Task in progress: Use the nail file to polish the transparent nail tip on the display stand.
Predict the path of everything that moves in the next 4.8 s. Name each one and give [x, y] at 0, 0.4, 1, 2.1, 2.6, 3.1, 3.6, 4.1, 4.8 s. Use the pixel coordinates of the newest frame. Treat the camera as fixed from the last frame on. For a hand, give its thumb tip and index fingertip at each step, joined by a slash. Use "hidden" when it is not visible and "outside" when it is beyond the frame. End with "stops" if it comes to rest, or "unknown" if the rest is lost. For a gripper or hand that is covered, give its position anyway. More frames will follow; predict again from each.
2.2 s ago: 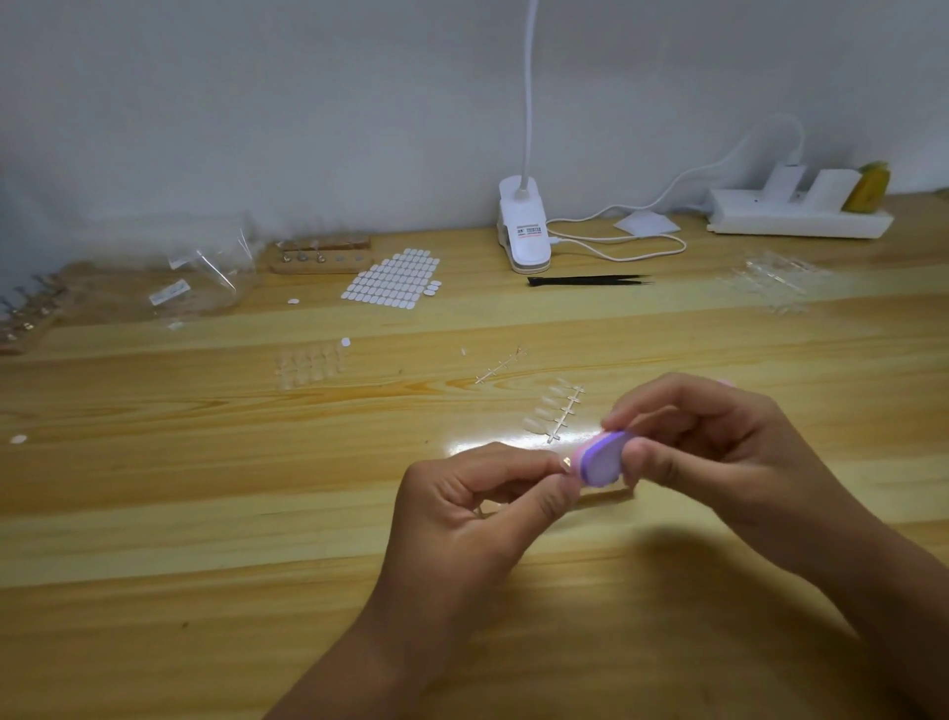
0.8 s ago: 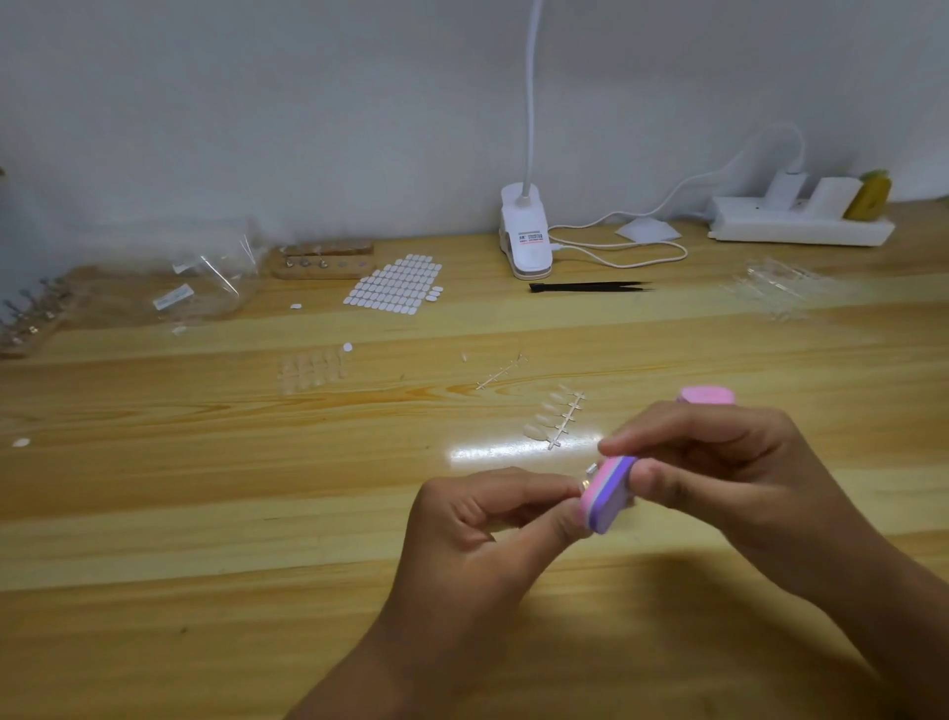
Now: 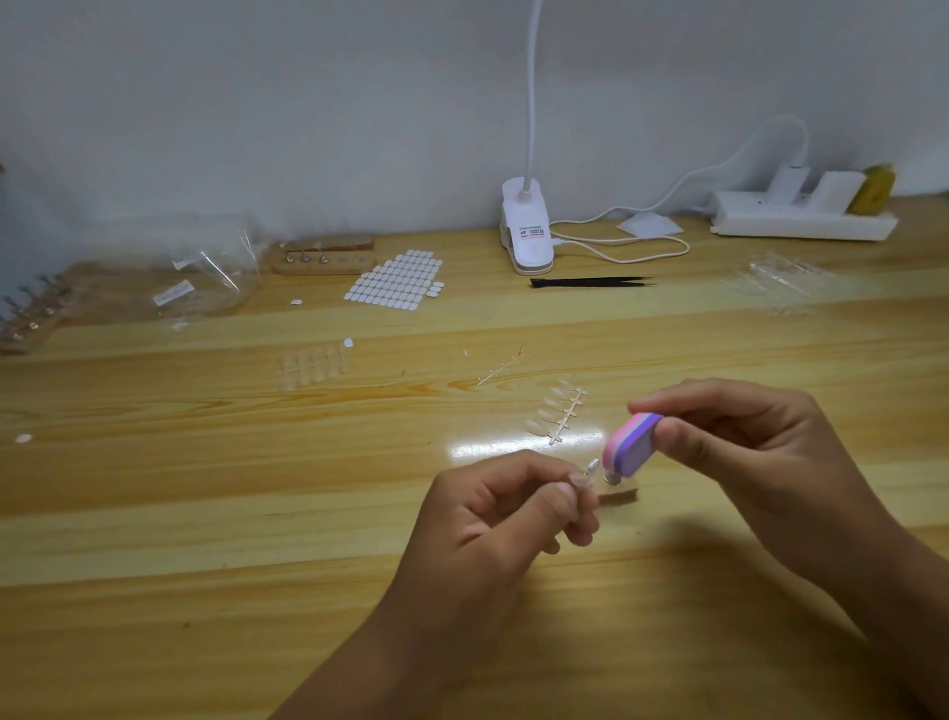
purple and pink nail buffer: [632, 444] [615, 483] [602, 483] [597, 489] [599, 481] [672, 401] [626, 454] [617, 473] [584, 508]
metal nail stand with clear tip: [578, 481] [577, 476] [573, 477] hidden hidden [547, 462] [569, 479] [584, 484] [583, 487]
left hand: [577, 491]/[593, 509] [565, 476]/[595, 508] [574, 476]/[593, 511] [568, 481]/[600, 522] [569, 484]/[594, 530] [582, 477]/[594, 517] [573, 502]/[568, 495] [572, 483]/[597, 501] [573, 484]/[597, 494]
right hand: [685, 433]/[638, 398] [654, 457]/[613, 431] [640, 466]/[603, 437] [632, 461]/[599, 438] [627, 457]/[597, 430] [728, 395]/[676, 366] [668, 449]/[634, 418] [654, 455]/[621, 423] [620, 483]/[599, 448]

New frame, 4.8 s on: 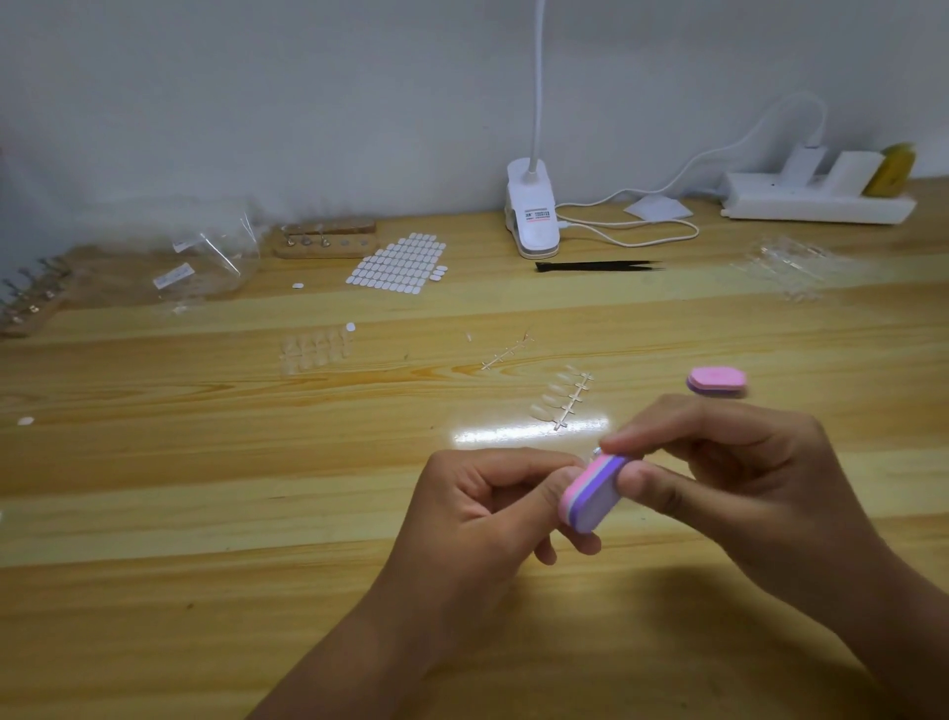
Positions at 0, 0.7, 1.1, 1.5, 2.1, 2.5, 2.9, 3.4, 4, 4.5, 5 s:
purple and pink nail buffer: [592, 493] [620, 469] [617, 479] [617, 480] [617, 468] [655, 422] [615, 463] [605, 470] [587, 477] [614, 444] [598, 457]
left hand: [580, 468]/[604, 478] [587, 473]/[614, 492] [590, 480]/[619, 503] [578, 475]/[596, 527] [576, 472]/[593, 526] [582, 470]/[599, 521] [582, 472]/[607, 486] [588, 472]/[606, 477] [589, 472]/[596, 459] stops
right hand: [629, 467]/[607, 431] [655, 446]/[625, 414] [651, 452]/[624, 422] [662, 463]/[625, 429] [647, 448]/[617, 418] [698, 416]/[676, 386] [646, 442]/[633, 436] [620, 439]/[619, 448] [614, 478]/[621, 469] [654, 432]/[645, 435] [623, 451]/[614, 444]

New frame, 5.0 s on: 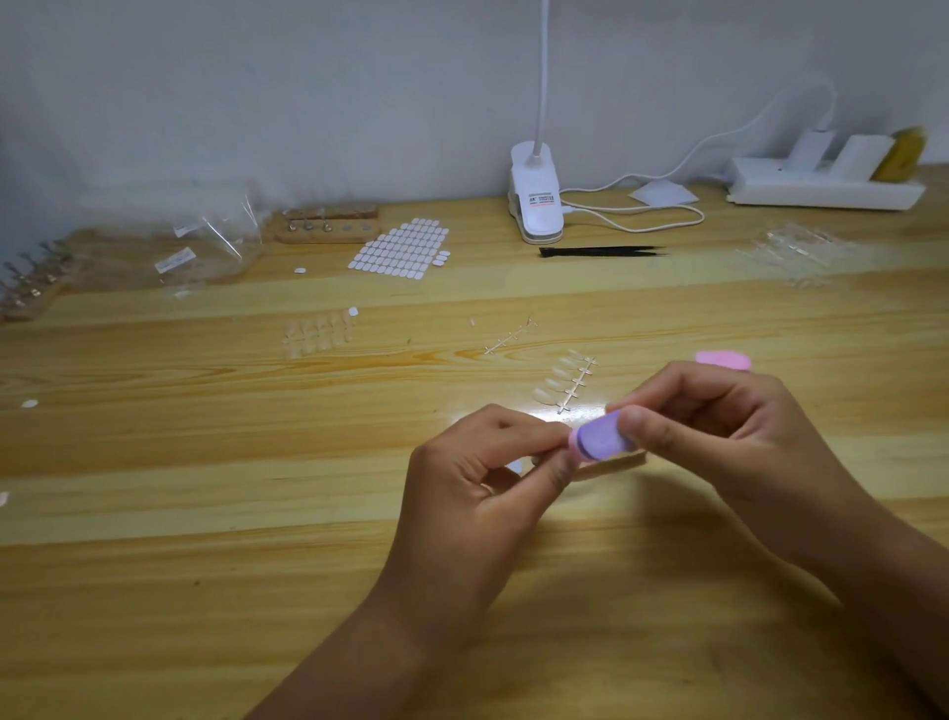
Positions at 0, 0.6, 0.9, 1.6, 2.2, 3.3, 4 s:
purple and pink nail buffer: [602, 436] [625, 428] [629, 431] [620, 449] [621, 450] [660, 390] [608, 462]
metal nail stand with clear tip: [584, 442] [586, 440] [589, 439] hidden hidden [515, 399] [582, 454]
left hand: [585, 457]/[593, 441] [579, 447]/[594, 446] [578, 447]/[600, 452] [585, 451]/[608, 447] [585, 456]/[617, 482] [510, 400]/[539, 428] [576, 460]/[587, 509]
right hand: [628, 430]/[618, 424] [659, 416]/[638, 402] [659, 416]/[644, 390] [653, 425]/[633, 400] [644, 416]/[633, 404] [718, 372]/[684, 362] [643, 424]/[613, 407]

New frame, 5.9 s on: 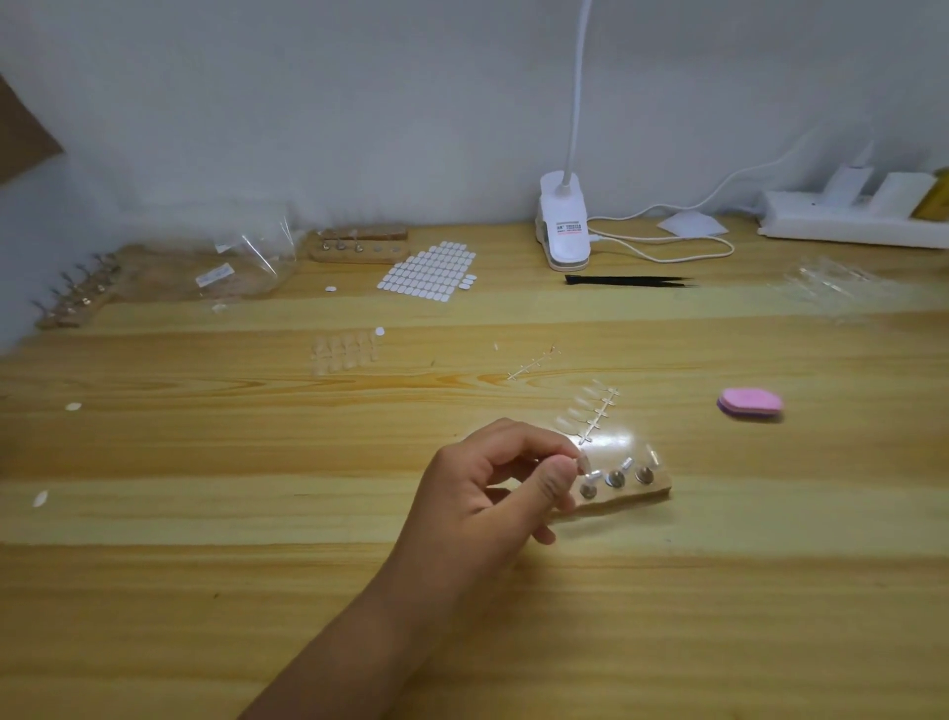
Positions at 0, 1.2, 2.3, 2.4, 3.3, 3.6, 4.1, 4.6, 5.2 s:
purple and pink nail buffer: hidden [603, 431] [599, 492] [630, 447] [631, 465] [630, 461] [665, 406] [643, 426] [628, 439]
metal nail stand with clear tip: hidden [584, 474] [593, 476] [593, 476] [590, 477] [588, 475] [528, 473] [529, 497] [531, 502]

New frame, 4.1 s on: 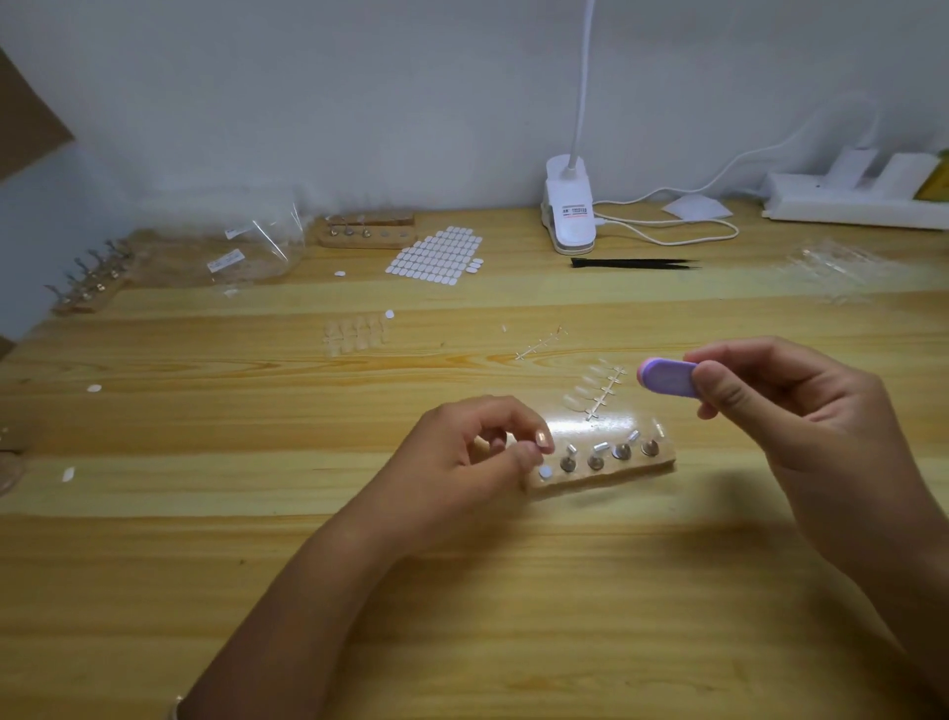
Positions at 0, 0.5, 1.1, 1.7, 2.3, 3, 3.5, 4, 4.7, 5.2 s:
purple and pink nail buffer: [672, 377] [651, 397] [636, 409] [651, 424] [682, 487] [682, 474] [678, 456] [676, 480] [683, 451] [674, 453]
metal nail stand with clear tip: [540, 442] [541, 466] stops
metal nail stand: [568, 463] [568, 463] [569, 458] [603, 432] [618, 454] [622, 475] [642, 492] [643, 496] [644, 486] [638, 482]
clear nail tip: [571, 448] [571, 448] [571, 443] [603, 419] [621, 443] [632, 438] hidden hidden hidden hidden
left hand: [539, 449]/[549, 454] [553, 474]/[570, 448] [560, 450]/[562, 443] [601, 448]/[612, 430] [616, 462]/[626, 450] [634, 494]/[623, 431] [659, 514]/[659, 451] stops
right hand: [706, 374]/[689, 359] [682, 394]/[664, 384] [669, 401]/[656, 397] [693, 399]/[656, 397] [634, 456]/[629, 442] [655, 441]/[660, 432] [678, 404]/[679, 422] [699, 407]/[693, 448] [690, 399]/[698, 438] [678, 387]/[703, 432]

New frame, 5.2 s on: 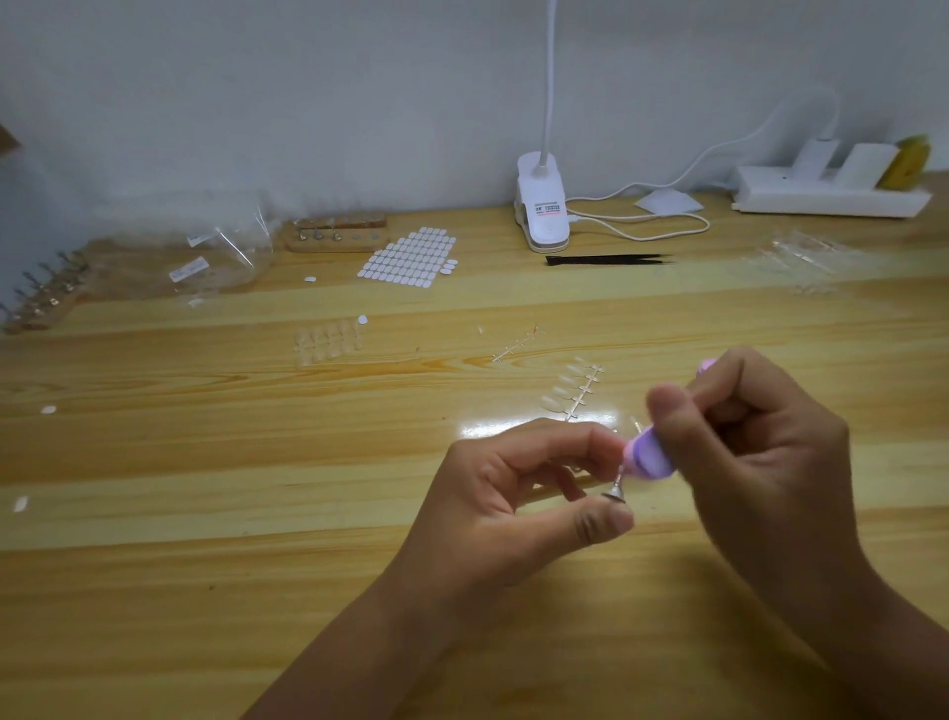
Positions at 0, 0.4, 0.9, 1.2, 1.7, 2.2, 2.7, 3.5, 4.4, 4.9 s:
purple and pink nail buffer: [649, 454] [633, 466] [634, 452] [634, 453] [648, 439] [669, 447] [702, 396] [667, 420] [726, 424] hidden
metal nail stand: [615, 485] [621, 500] [610, 492] [614, 494] [610, 485] [631, 489] [602, 450] [627, 466] [541, 420] [603, 465]
clear nail tip: hidden hidden hidden hidden [600, 457] [609, 443] [618, 429] [646, 460] [661, 500] [661, 497]
left hand: [635, 510]/[635, 453] [637, 525]/[628, 474] [629, 515]/[618, 459] [633, 515]/[620, 461] [638, 516]/[619, 455] [651, 522]/[654, 460] [619, 469]/[625, 418] [610, 463]/[635, 462] [531, 425]/[577, 429] [599, 477]/[615, 470]
right hand: [651, 387]/[678, 431] [635, 411]/[661, 435] [643, 412]/[676, 434] [647, 409]/[684, 430] [670, 386]/[705, 421] [685, 376]/[702, 416] [739, 337]/[747, 380] [697, 374]/[689, 391] [701, 375]/[719, 399] [671, 519]/[670, 506]

